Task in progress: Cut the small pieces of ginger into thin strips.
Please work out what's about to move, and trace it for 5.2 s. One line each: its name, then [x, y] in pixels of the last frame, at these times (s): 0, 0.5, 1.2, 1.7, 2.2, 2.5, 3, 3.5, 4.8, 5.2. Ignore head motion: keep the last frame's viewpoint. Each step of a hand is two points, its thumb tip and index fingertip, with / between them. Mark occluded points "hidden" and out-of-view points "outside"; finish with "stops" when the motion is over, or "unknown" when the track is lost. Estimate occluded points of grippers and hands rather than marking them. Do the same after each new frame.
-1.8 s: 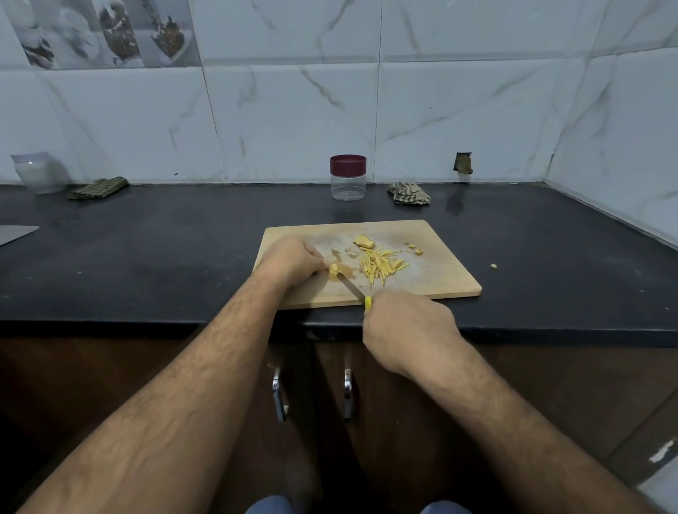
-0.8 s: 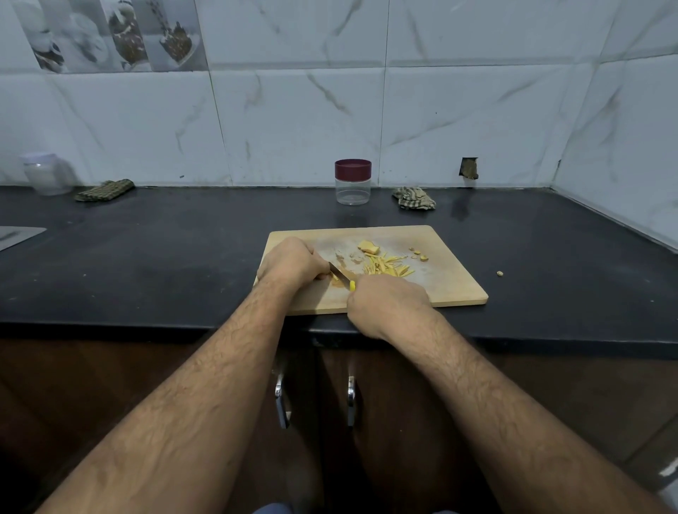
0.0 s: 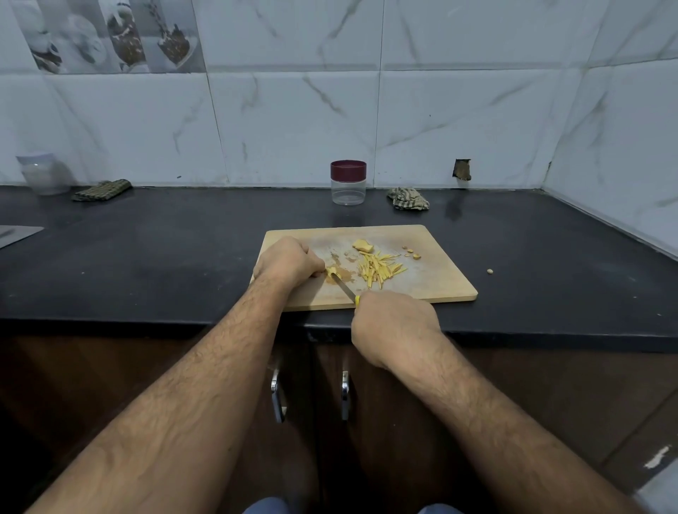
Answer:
small knife with yellow handle: [349, 291] [344, 280] [340, 274] [340, 274] [341, 273] [339, 273] [346, 284] [347, 283] [363, 285] [371, 293]
left hand: [318, 266]/[316, 267] [316, 265]/[317, 269] [323, 265]/[317, 273] [323, 267]/[317, 274] [324, 268]/[317, 273] [323, 268]/[317, 273] [324, 269]/[318, 274] [323, 268]/[317, 275] [299, 250]/[303, 265] [299, 250]/[304, 265]
right hand: [369, 321]/[363, 308] [365, 305]/[360, 299] [357, 294]/[357, 294] [358, 289]/[358, 294] [355, 285]/[357, 290] [356, 288]/[357, 291] [364, 306]/[363, 300] [370, 308]/[365, 302] [376, 305]/[379, 319] [385, 302]/[387, 327]

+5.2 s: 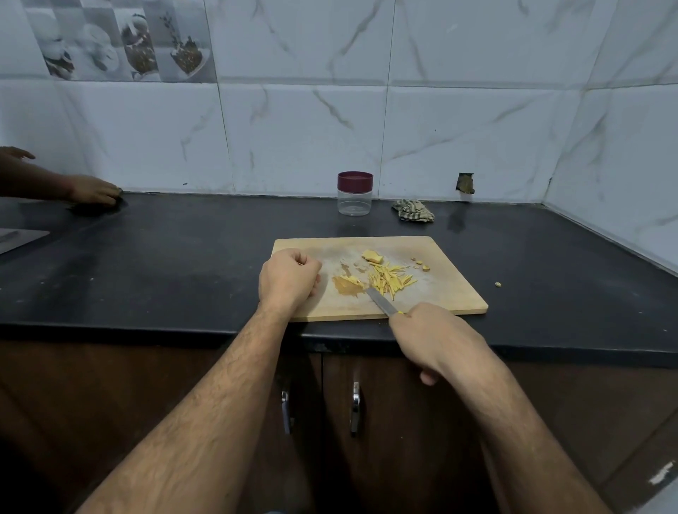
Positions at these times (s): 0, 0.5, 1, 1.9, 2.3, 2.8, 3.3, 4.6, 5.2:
small knife with yellow handle: [386, 305] [344, 294] [381, 289] [413, 258] [408, 255] [399, 252] [408, 255] [372, 287] [362, 292]
flat ginger slice: [374, 259] [374, 259] [374, 259] [374, 259] [374, 259] [374, 259] [379, 258] [347, 281] [352, 282]
ginger chunk: [371, 255] [371, 255] [371, 255] [373, 258] [374, 259] [348, 250] hidden [340, 255] [340, 255]
left hand: [312, 261]/[316, 275] [310, 263]/[315, 276] [309, 262]/[312, 276] [383, 255]/[372, 243] [378, 255]/[374, 250] [345, 253]/[350, 242] [384, 252]/[373, 249] [338, 281]/[340, 288] [350, 285]/[349, 276]
right hand: [400, 314]/[402, 339] [359, 322]/[356, 328] [397, 320]/[393, 329] [426, 278]/[414, 289] [420, 275]/[414, 285] [410, 273]/[407, 282] [416, 277]/[411, 282] [389, 306]/[369, 280] [384, 315]/[363, 283]

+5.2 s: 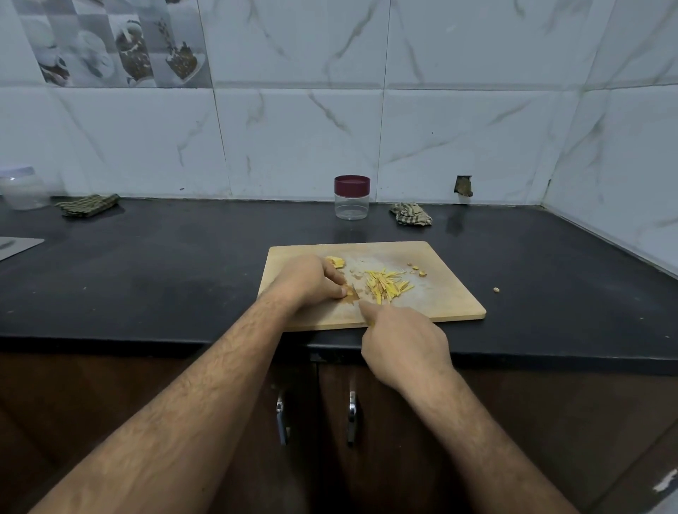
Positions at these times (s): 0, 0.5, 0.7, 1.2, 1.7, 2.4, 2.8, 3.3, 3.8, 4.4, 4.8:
small knife with yellow handle: [357, 300] [358, 290] [356, 290] [353, 288] [351, 289] [354, 288] [351, 288] [361, 299] [351, 287] [353, 295] [357, 291]
right hand: [379, 324]/[358, 291] [375, 302]/[358, 280] [374, 303]/[357, 280] [370, 298]/[351, 279] [374, 313]/[352, 292] [377, 309]/[356, 283] [369, 308]/[349, 283] [384, 323]/[361, 290] [371, 310]/[350, 283] [376, 322]/[352, 291] [380, 313]/[359, 284]

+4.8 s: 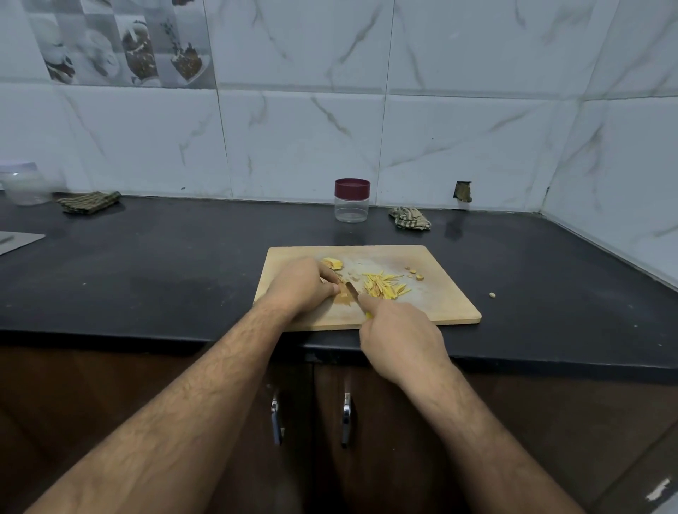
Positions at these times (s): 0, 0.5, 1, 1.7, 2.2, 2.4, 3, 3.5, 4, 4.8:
right hand: [376, 315]/[356, 286] [364, 311]/[347, 285] [361, 311]/[344, 286] [374, 328]/[353, 298] [364, 315]/[348, 286] [362, 315]/[347, 286] [367, 314]/[353, 286] [367, 315]/[353, 288] [364, 315]/[350, 289] [372, 312]/[358, 282]

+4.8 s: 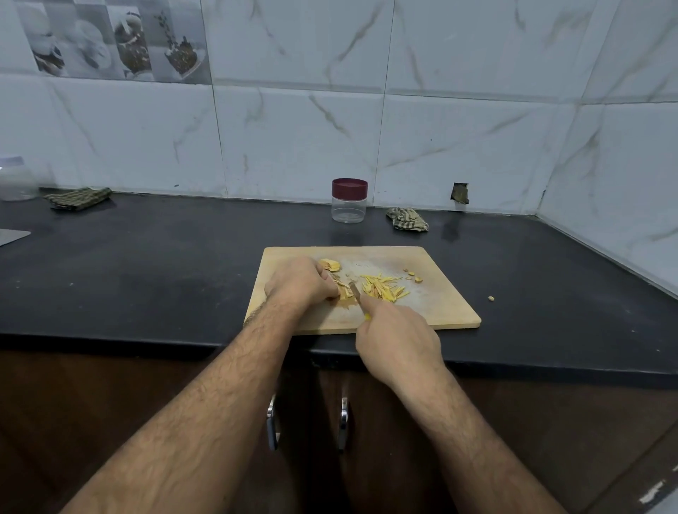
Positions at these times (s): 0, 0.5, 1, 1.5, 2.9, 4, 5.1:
small knife with yellow handle: [357, 294] [345, 290] [342, 289] [340, 287] [343, 293] [340, 290] [345, 299]
right hand: [372, 316]/[357, 285] [360, 314]/[346, 289] [360, 316]/[342, 295] [358, 318]/[341, 295] [362, 324]/[346, 301] [357, 317]/[342, 289] [368, 338]/[349, 296]

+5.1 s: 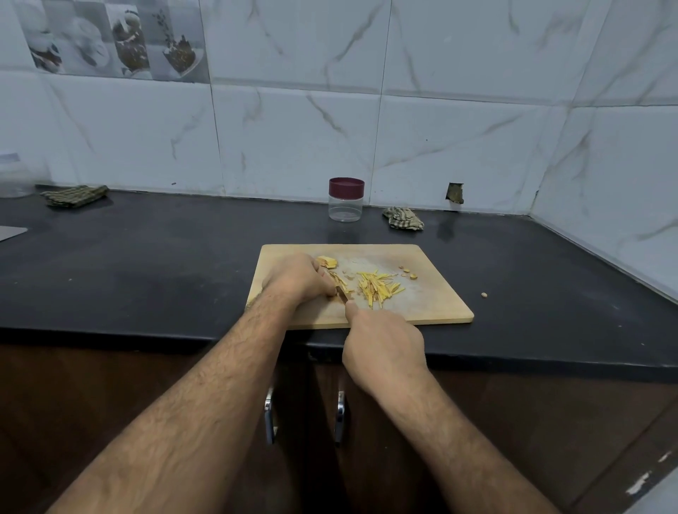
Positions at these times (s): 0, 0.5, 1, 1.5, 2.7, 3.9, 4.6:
small knife with yellow handle: [342, 295] [357, 300] [359, 290] [355, 283] [356, 262] [357, 261] [343, 290]
ginger chunk: [328, 262] [328, 262] [328, 262] [328, 262] [331, 263] [335, 272] [332, 294]
left hand: [331, 285]/[324, 288] [326, 285]/[323, 290] [299, 263]/[303, 276] [300, 263]/[303, 278] [323, 255]/[317, 242] [330, 266]/[329, 262] [333, 301]/[331, 283]
right hand: [364, 332]/[346, 291] [375, 323]/[359, 295] [374, 319]/[358, 278] [370, 305]/[354, 281] [364, 283]/[355, 279] [364, 278]/[358, 277] [365, 313]/[344, 288]

